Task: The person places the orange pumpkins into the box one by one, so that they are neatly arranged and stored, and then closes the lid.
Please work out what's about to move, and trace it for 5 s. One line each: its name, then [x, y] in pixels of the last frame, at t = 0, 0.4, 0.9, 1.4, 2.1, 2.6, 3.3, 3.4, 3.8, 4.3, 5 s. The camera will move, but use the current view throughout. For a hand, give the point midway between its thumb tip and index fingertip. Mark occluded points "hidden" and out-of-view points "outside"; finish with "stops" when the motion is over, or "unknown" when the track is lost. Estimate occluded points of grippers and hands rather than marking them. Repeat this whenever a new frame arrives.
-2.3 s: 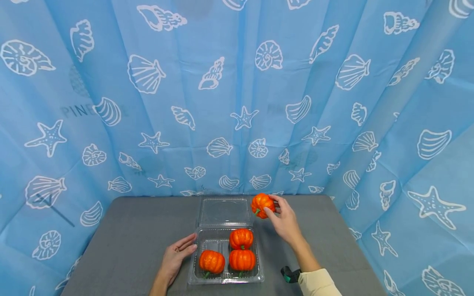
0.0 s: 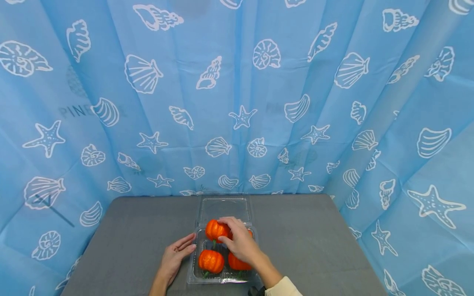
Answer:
small orange pumpkin: [217, 230] [215, 233] [212, 237] [210, 241] [217, 244] stops
right hand: [222, 230] [219, 232] [216, 236] [215, 240] [235, 222] [255, 216] [256, 221] stops

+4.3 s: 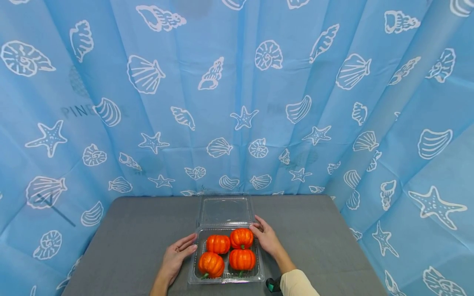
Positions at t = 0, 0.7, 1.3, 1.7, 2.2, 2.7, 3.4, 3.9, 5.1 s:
right hand: [257, 222] [257, 220] [256, 218] [257, 216] [259, 216] [261, 221] [262, 229] [262, 233] [262, 237]

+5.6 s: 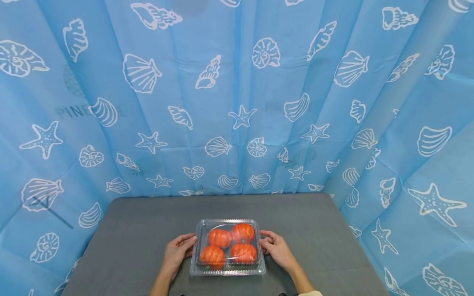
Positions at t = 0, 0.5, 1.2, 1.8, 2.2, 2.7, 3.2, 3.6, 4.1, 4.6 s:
small orange pumpkin: [219, 238] [221, 231] [222, 223] [223, 221] [222, 217] [225, 216] stops
clear plastic clamshell box: [227, 247] [229, 240] [231, 230] [231, 228] [231, 223] stops
left hand: [200, 236] [202, 232] [204, 246] [209, 250] [212, 247] stops
right hand: [263, 237] [264, 233] [263, 224] [265, 250] [263, 240] [267, 242] stops

